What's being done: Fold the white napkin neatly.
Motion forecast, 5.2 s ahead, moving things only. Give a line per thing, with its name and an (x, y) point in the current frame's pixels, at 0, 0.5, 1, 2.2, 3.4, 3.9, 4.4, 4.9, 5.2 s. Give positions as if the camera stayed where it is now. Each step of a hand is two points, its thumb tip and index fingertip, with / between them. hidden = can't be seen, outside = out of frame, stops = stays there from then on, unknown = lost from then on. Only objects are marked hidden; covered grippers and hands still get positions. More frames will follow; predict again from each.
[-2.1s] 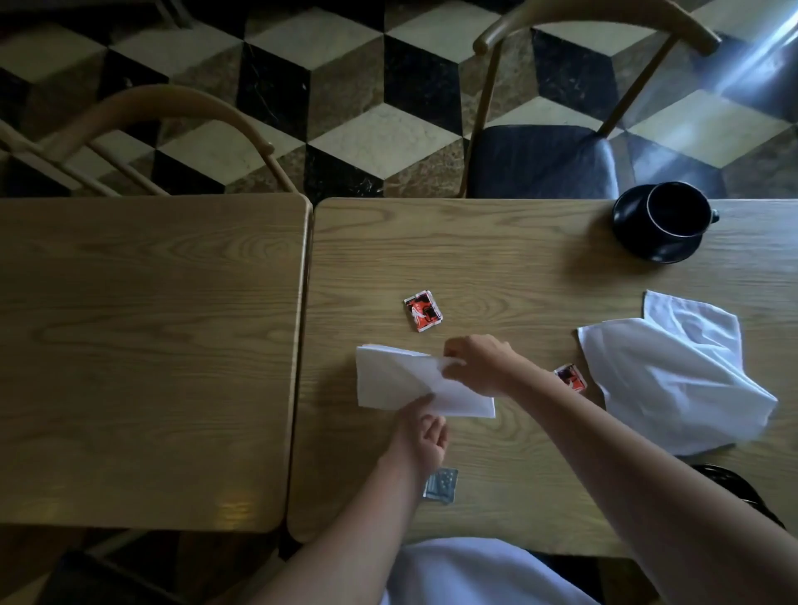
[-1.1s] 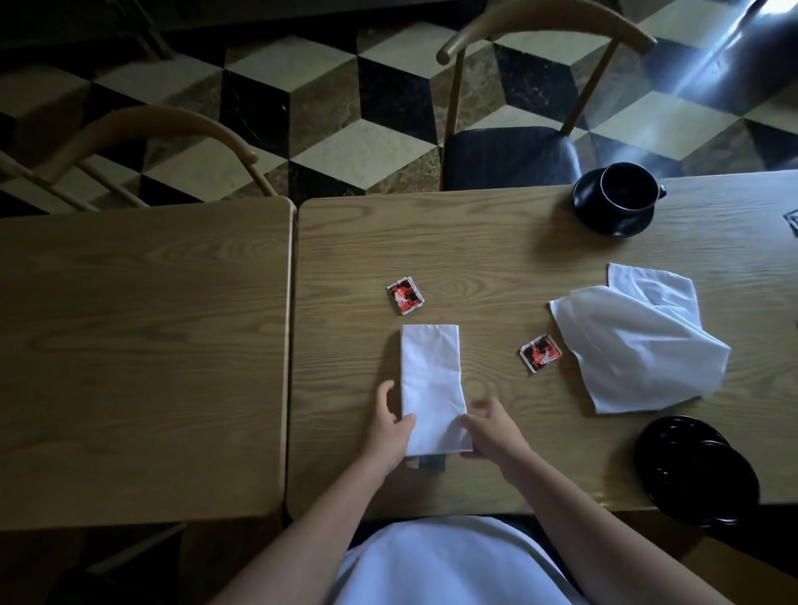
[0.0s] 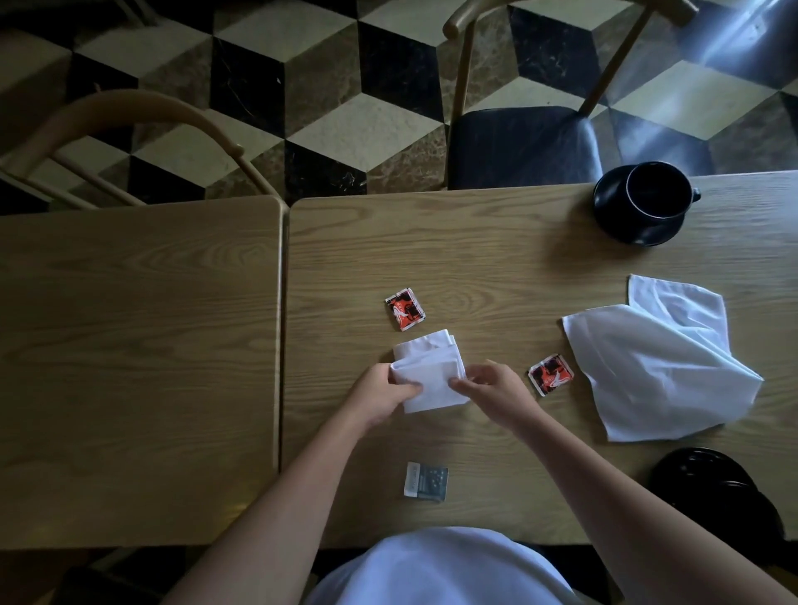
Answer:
white cloth napkin: (429, 372) (432, 373) (428, 376) (427, 372) (568, 482) stops
white cloth napkin: (658, 361) (658, 361) (658, 361) (658, 361) (658, 361) (658, 361) (657, 357) (758, 363) (727, 375)
left hand: (419, 391)/(419, 382) (413, 352)/(417, 358) (399, 361)/(395, 378) (410, 379)/(391, 385) (557, 512)/(553, 514) (648, 391)/(644, 394) (620, 351)/(605, 325) (776, 316)/(761, 322) outside
right hand: (449, 380)/(463, 396) (450, 366)/(463, 371) (448, 366)/(469, 380) (444, 378)/(473, 380) (621, 516)/(624, 525) (689, 425)/(683, 443) (708, 371)/(702, 363) (706, 366)/(722, 370) (752, 348)/(779, 363)

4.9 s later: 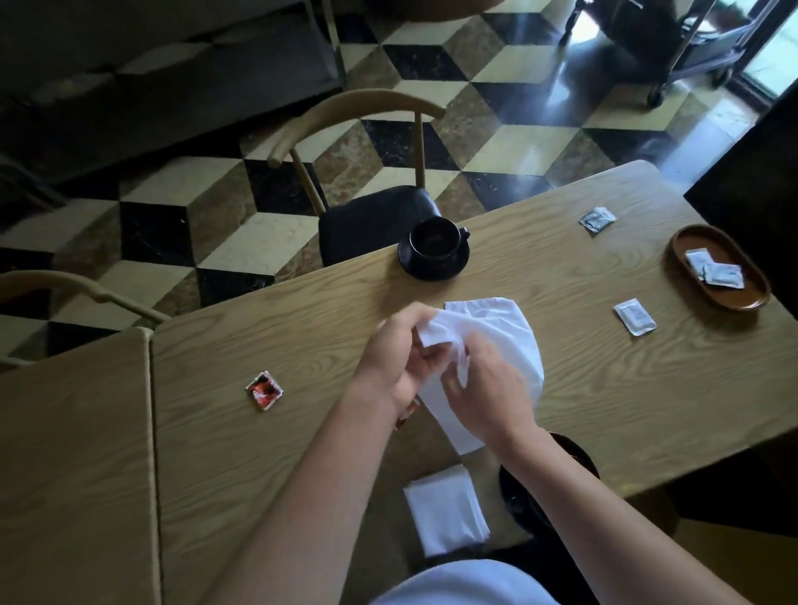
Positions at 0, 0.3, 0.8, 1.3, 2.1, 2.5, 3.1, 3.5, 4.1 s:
white cloth napkin: (480, 349) (346, 372) (140, 428) (144, 370) (215, 406) (264, 445) (250, 401) (265, 378) (269, 375)
left hand: (439, 315)/(433, 322) (270, 291)/(272, 309) outside outside (118, 519)/(123, 513) (163, 579)/(161, 588) (129, 449)/(128, 447) (152, 373)/(149, 385) (152, 363)/(142, 372)
right hand: (446, 364)/(463, 363) (380, 346)/(396, 352) (211, 464)/(229, 453) (277, 287)/(273, 272) (341, 429)/(331, 426) (386, 499)/(386, 496) (356, 359)/(361, 370) (336, 300)/(345, 310) (334, 290)/(350, 290)

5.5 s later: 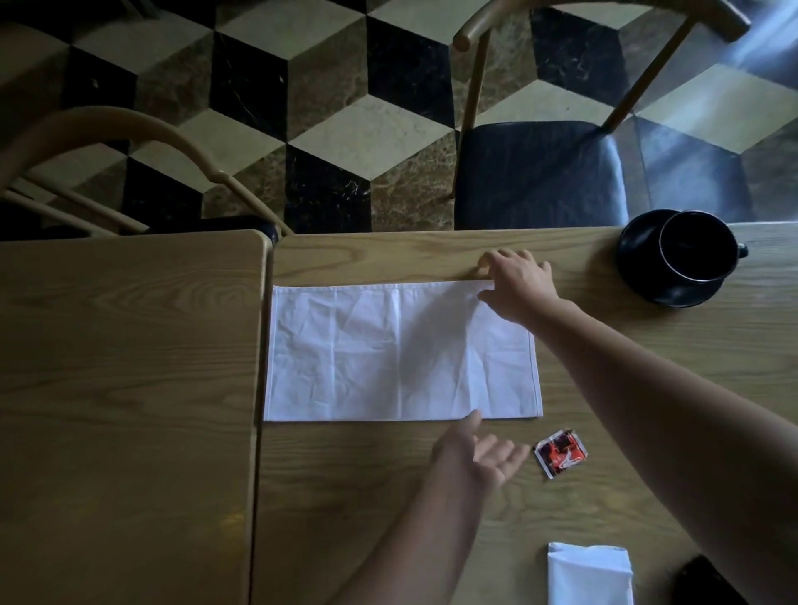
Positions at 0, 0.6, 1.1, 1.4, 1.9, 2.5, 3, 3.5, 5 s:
white cloth napkin: (401, 352) (369, 398) outside (404, 458) (386, 472) (408, 482) (412, 410) (413, 384) (414, 387)
left hand: (494, 416)/(493, 430) (397, 447)/(397, 464) (130, 566)/outside (186, 289)/(166, 334) (279, 510)/(284, 512) (321, 585)/(341, 571) (334, 378)/(336, 383) (346, 331)/(339, 336) (357, 447)/(356, 459)
right hand: (480, 291)/(487, 266) (454, 357)/(481, 377) (553, 480)/(602, 591) (587, 295)/(585, 287) (501, 515)/(501, 503) (520, 568)/(504, 561) (484, 375)/(487, 381) (466, 326)/(470, 328) (479, 442)/(489, 465)

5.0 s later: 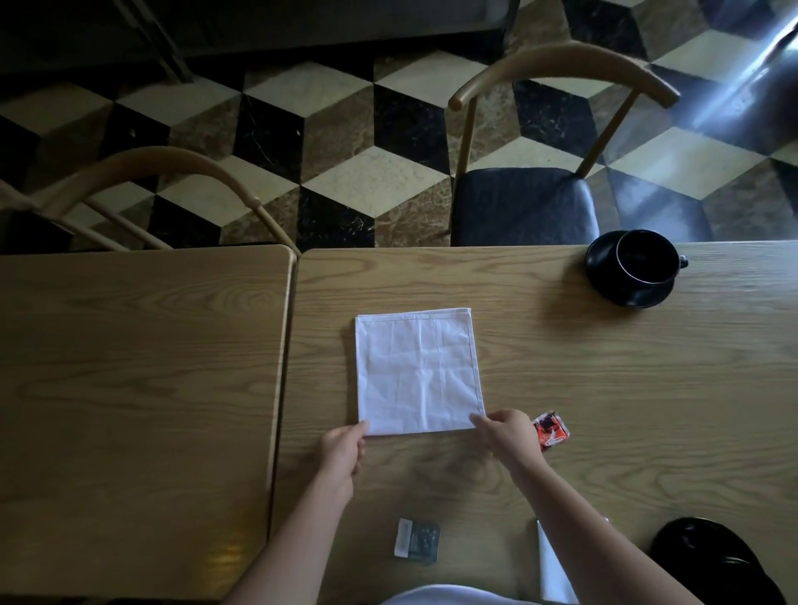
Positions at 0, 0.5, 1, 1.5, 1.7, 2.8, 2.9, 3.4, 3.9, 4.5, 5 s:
white cloth napkin: (418, 372) (421, 419) (426, 455) (426, 434) (426, 430) (423, 428) (419, 430) (402, 436) (438, 449) (441, 442) (437, 422)
left hand: (367, 426)/(367, 436) (360, 469)/(353, 471) (365, 490)/(369, 488) (369, 421)/(364, 422) (372, 415)/(367, 415) (381, 464)/(380, 469) (399, 465)/(402, 466) (451, 470)/(435, 461) (416, 492)/(410, 482) (407, 472)/(401, 467) (396, 407)/(413, 413)
right hand: (474, 418)/(483, 435) (480, 466)/(489, 466) (497, 494)/(489, 486) (476, 409)/(481, 414) (471, 399)/(476, 406) (464, 449)/(459, 442) (463, 410)/(459, 396) (438, 435)/(438, 429) (451, 490)/(446, 489) (471, 459)/(463, 476) (457, 392)/(452, 404)

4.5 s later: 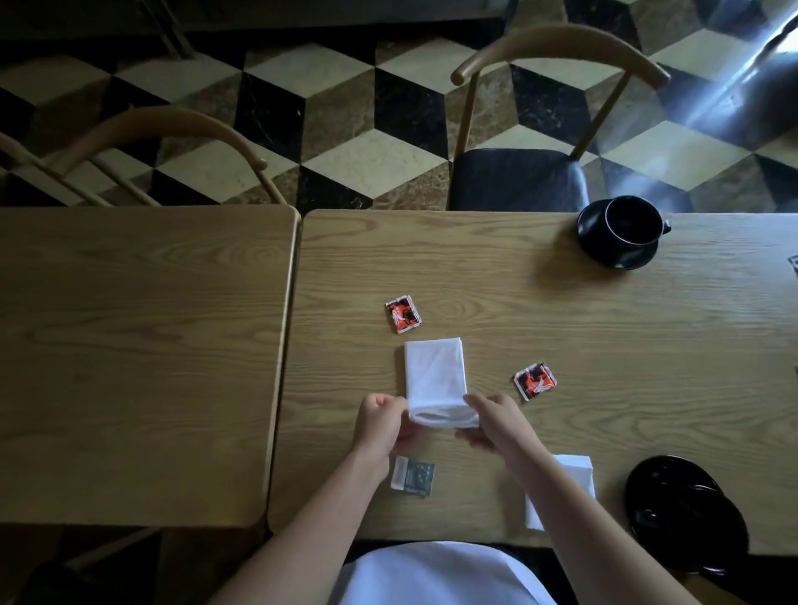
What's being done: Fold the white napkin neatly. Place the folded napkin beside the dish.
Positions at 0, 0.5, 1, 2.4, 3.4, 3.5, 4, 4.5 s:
white cloth napkin: (438, 383) (435, 366) (433, 359) (478, 358) outside outside (748, 223) (701, 241)
left hand: (406, 409)/(400, 407) (396, 352)/(412, 358) (419, 371)/(427, 367) (464, 376)/(462, 374) outside outside (729, 255)/(733, 250) (686, 267)/(686, 277)
right hand: (465, 398)/(458, 414) (454, 340)/(448, 352) (445, 362)/(447, 360) (488, 394)/(500, 400) outside outside (759, 249)/(766, 245) (722, 257)/(728, 259)

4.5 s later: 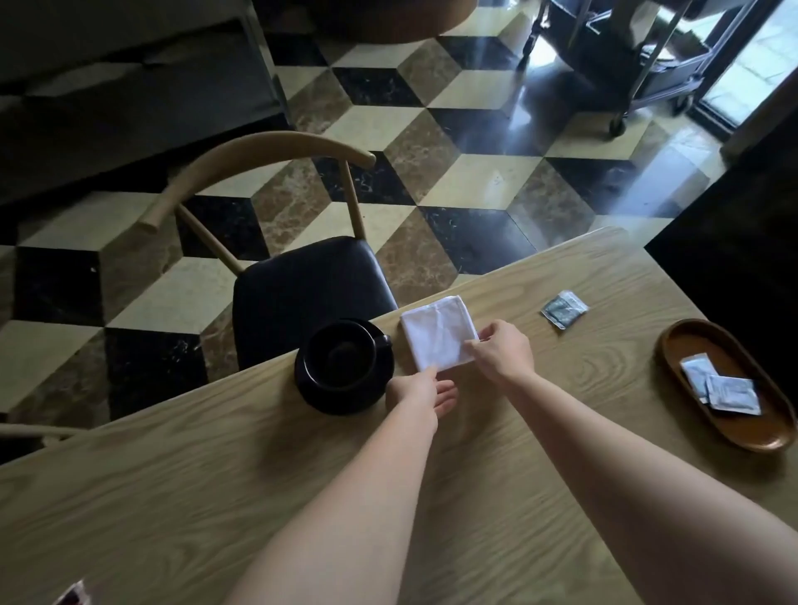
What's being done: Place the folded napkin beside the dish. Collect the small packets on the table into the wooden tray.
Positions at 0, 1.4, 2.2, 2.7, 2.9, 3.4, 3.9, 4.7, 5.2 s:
red and black packet: (74, 595) (74, 595) (74, 595) (74, 595) (74, 595) outside outside outside outside
left hand: (436, 370)/(442, 381) outside outside outside outside outside outside outside outside
right hand: (468, 343)/(477, 341) outside outside outside outside outside outside outside outside

